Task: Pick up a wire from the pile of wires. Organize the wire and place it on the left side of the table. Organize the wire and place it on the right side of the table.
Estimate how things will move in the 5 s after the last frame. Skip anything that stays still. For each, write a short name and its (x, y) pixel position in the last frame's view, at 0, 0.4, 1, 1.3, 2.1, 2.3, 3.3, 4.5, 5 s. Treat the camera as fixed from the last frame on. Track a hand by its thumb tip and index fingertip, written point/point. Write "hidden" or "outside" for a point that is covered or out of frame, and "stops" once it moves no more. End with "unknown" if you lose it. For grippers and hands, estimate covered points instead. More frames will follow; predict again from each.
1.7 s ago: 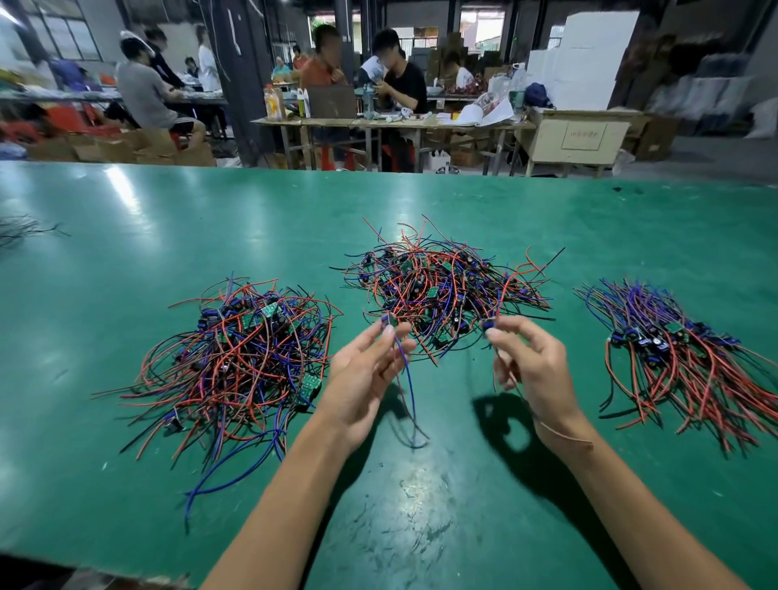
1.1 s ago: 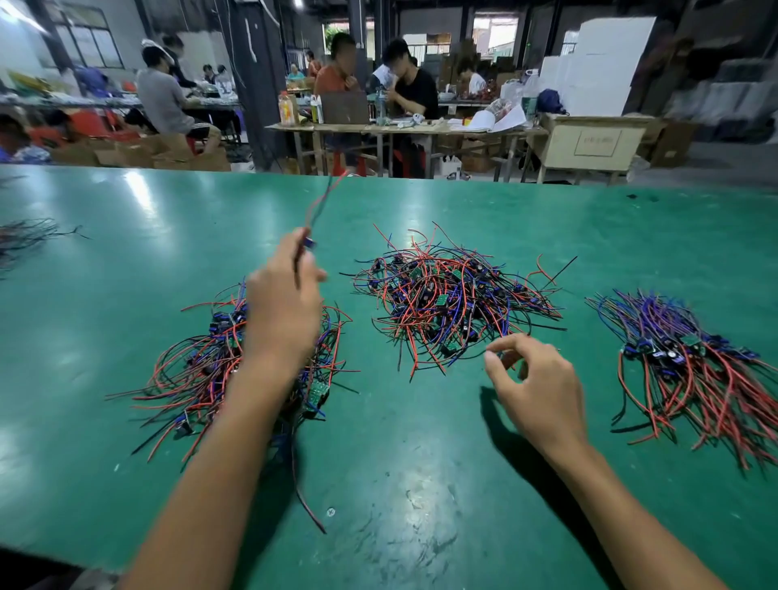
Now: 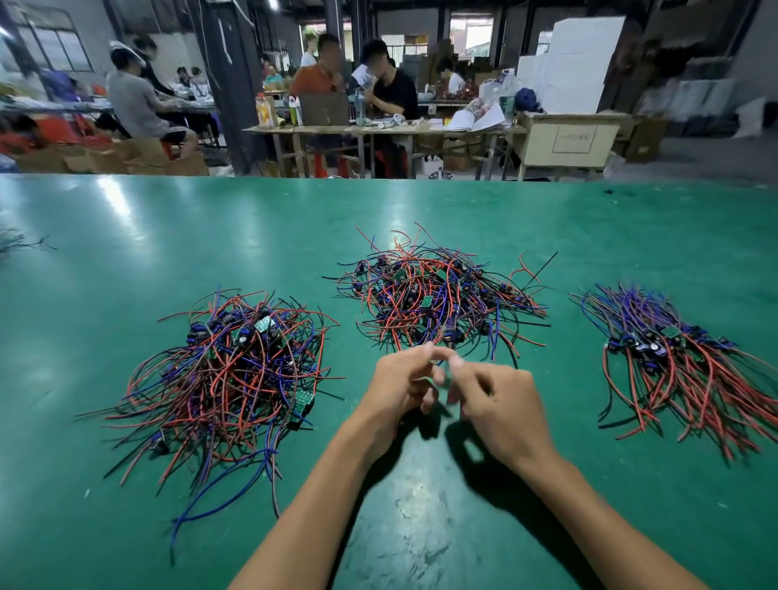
red and blue wire with small circuit board: (445, 369) (452, 372) (448, 370) (403, 346) (220, 332) stops
red and blue wire with small circuit board: hidden hidden hidden hidden hidden (465, 358) (474, 368) (486, 366) (483, 382)
left hand: (431, 345)/(458, 357) (439, 389)/(439, 405) (450, 359)/(467, 373) (404, 319)/(413, 326) (453, 341)/(460, 336) (450, 339)/(467, 354) (481, 385)/(490, 379) (489, 367)/(490, 370) (483, 367)/(484, 361)
right hand: (455, 358)/(454, 396) (472, 335)/(449, 342) (449, 365)/(441, 346) (471, 337)/(461, 310) (505, 348)/(518, 381) (470, 362)/(474, 376) (480, 361)/(481, 349) (512, 338)/(502, 320) (486, 331)/(483, 352)

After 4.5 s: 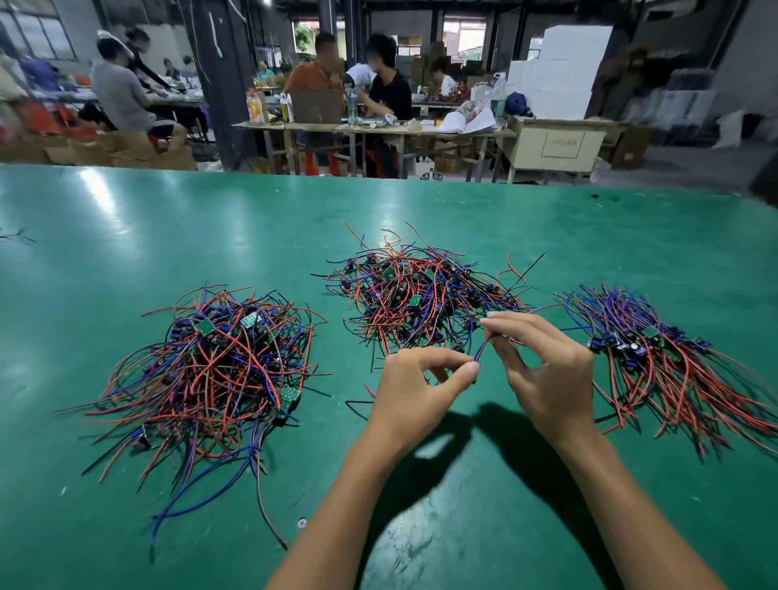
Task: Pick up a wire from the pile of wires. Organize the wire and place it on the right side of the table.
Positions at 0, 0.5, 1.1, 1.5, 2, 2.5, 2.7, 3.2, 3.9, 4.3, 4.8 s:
red and blue wire with small circuit board: (472, 362) (468, 378) (480, 367) (484, 354) (481, 380) (476, 386) (470, 385) (481, 402) (485, 414) (426, 336) (416, 317)
left hand: (475, 364)/(475, 366) (468, 364)/(470, 357) (483, 378)/(480, 357) (483, 363)/(486, 350) (477, 358)/(490, 371) (473, 357)/(488, 376) (466, 358)/(483, 386) (477, 386)/(494, 409) (496, 391)/(518, 413) (416, 319)/(440, 317) (401, 313)/(410, 311)
right hand: (497, 335)/(488, 318) (472, 328)/(469, 349) (485, 327)/(473, 322) (499, 319)/(483, 303) (479, 327)/(460, 323) (470, 329)/(446, 340) (464, 341)/(438, 348) (495, 339)/(477, 340) (529, 329)/(513, 330) (439, 356)/(420, 366) (445, 343)/(440, 375)

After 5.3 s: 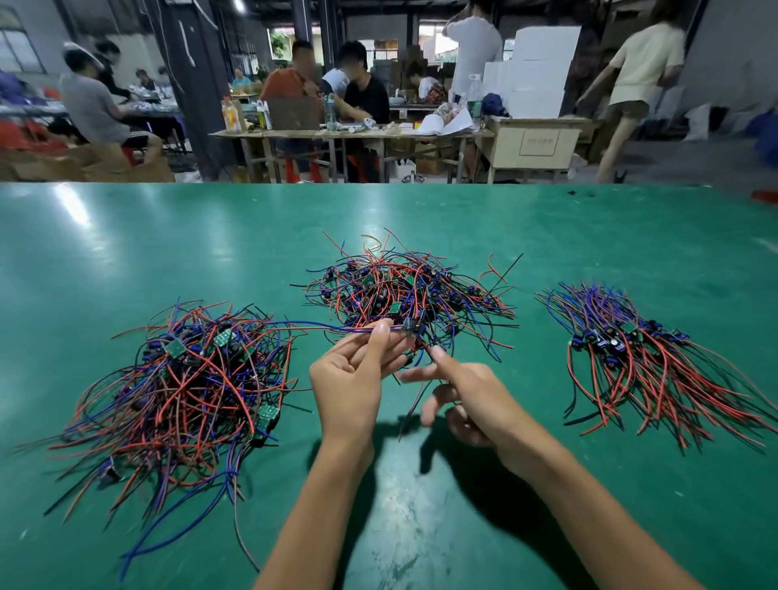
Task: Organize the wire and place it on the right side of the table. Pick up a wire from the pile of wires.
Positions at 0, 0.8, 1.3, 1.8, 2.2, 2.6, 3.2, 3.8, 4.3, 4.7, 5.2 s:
red and blue wire with small circuit board: (410, 327) (480, 332) (448, 369) (438, 375) (446, 396) (436, 370) (450, 359) (467, 345) (509, 333) (486, 334) (633, 282)
left hand: (385, 323)/(392, 328) (322, 317)/(394, 330) (450, 369)/(460, 365) (438, 371)/(446, 386) (464, 392)/(460, 408) (428, 355)/(444, 377) (426, 369)/(429, 354) (431, 363)/(428, 374) (420, 346)/(418, 378) (382, 331)/(394, 367) (373, 338)/(398, 362)
right hand: (430, 344)/(403, 376) (495, 315)/(485, 320) (455, 340)/(447, 361) (440, 358)/(420, 360) (496, 339)/(478, 333) (450, 344)/(434, 348) (486, 330)/(477, 320) (506, 315)/(500, 320) (542, 307)/(538, 312) (526, 321)/(516, 332) (661, 293)/(641, 283)

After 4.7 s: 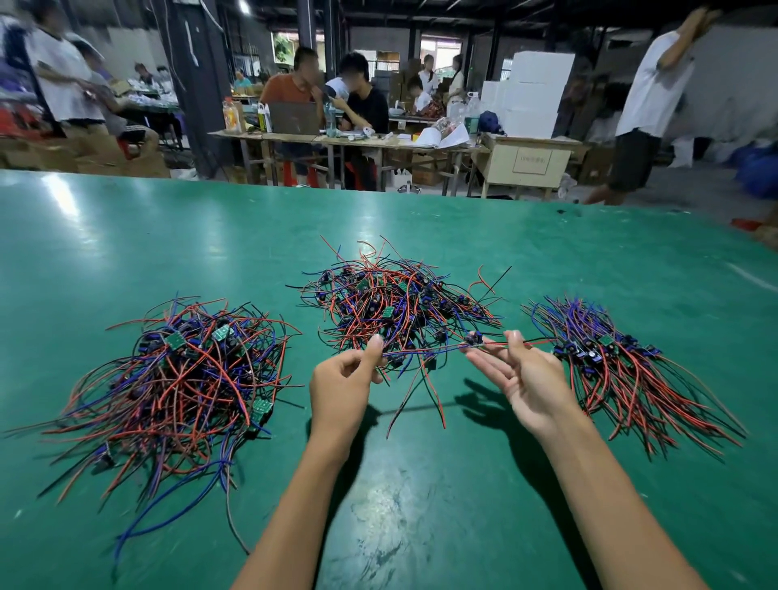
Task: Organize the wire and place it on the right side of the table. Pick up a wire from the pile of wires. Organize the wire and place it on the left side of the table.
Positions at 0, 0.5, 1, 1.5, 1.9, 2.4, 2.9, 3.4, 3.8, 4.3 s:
red and blue wire with small circuit board: (473, 339) (609, 298) (612, 337) (615, 380) stops
red and blue wire with small circuit board: hidden hidden hidden hidden (390, 379) (416, 364) (449, 359) (402, 332) hidden hidden
left hand: (376, 333)/(385, 368) (366, 339)/(389, 363) (382, 354)/(399, 374) (398, 359)/(410, 382) (391, 357)/(408, 380) (412, 363)/(418, 371) (427, 362)/(432, 362) (406, 343)/(402, 326) (217, 326)/(186, 305) (423, 364)/(417, 357)
right hand: (511, 330)/(501, 340) (635, 310)/(618, 299) (609, 336)/(610, 329) (473, 340)/(479, 351) (386, 393)/(403, 402) (446, 343)/(420, 371) (461, 341)/(444, 347) (446, 336)/(430, 334) (435, 366)/(439, 372) (461, 353)/(443, 382)

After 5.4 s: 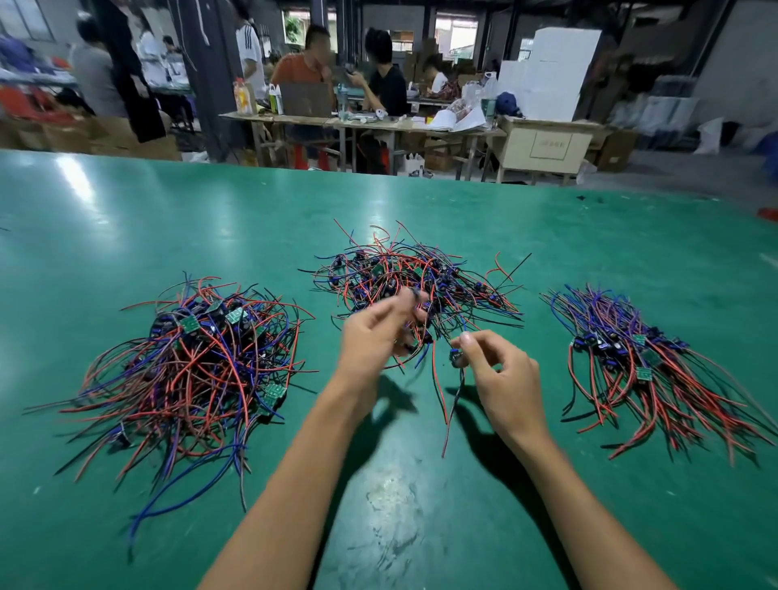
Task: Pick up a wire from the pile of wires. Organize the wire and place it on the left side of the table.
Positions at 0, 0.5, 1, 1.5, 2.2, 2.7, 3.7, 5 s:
red and blue wire with small circuit board: (458, 356) (455, 342) (435, 326) (347, 269) hidden hidden hidden hidden
red and blue wire with small circuit board: hidden hidden hidden hidden (431, 344) (422, 345) (415, 305) (232, 311)
left hand: (410, 292)/(428, 301) (196, 292)/(179, 292) (427, 322)/(438, 330) (346, 273)/(370, 274) (293, 267)/(305, 245) (409, 332)/(430, 364) (416, 314)/(421, 298) (241, 312)/(195, 302)
right hand: (463, 337)/(454, 347) (463, 345)/(461, 349) (444, 342)/(444, 331) (454, 368)/(463, 370) (426, 377)/(439, 380) (438, 354)/(443, 367) (478, 326)/(471, 316) (458, 360)/(458, 367)

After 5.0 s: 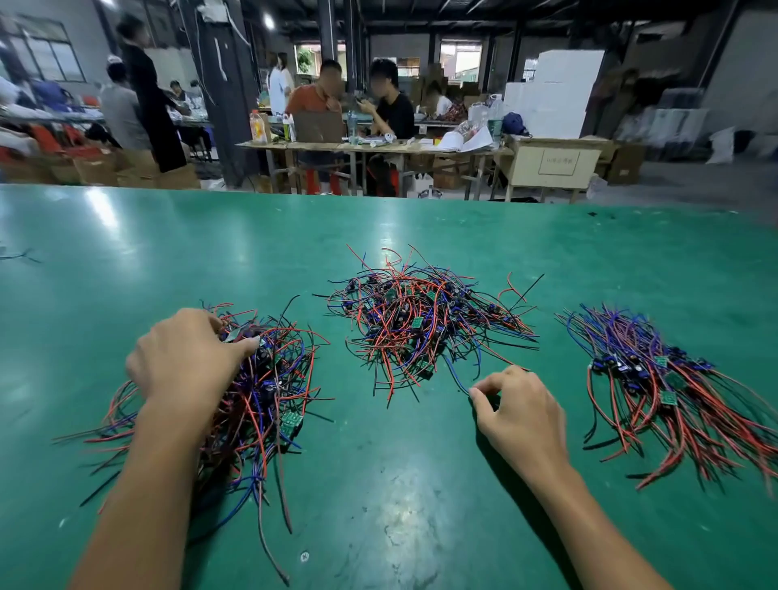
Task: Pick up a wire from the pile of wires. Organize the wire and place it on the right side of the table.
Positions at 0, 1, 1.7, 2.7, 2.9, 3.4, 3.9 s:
red and blue wire with small circuit board: hidden hidden (432, 371) (465, 396) (462, 408) (448, 418) (473, 451)
left hand: (258, 341)/(214, 332) (323, 313)/(334, 306) (420, 356)/(438, 374) (457, 412)/(463, 395) (460, 392)/(476, 398) (457, 394)/(470, 411) (487, 428)/(497, 444)
right hand: (473, 386)/(473, 392) (498, 369)/(509, 359) (431, 399)/(433, 408) (470, 362)/(466, 377) (458, 373)/(456, 390) (453, 376)/(434, 384) (518, 358)/(499, 355)

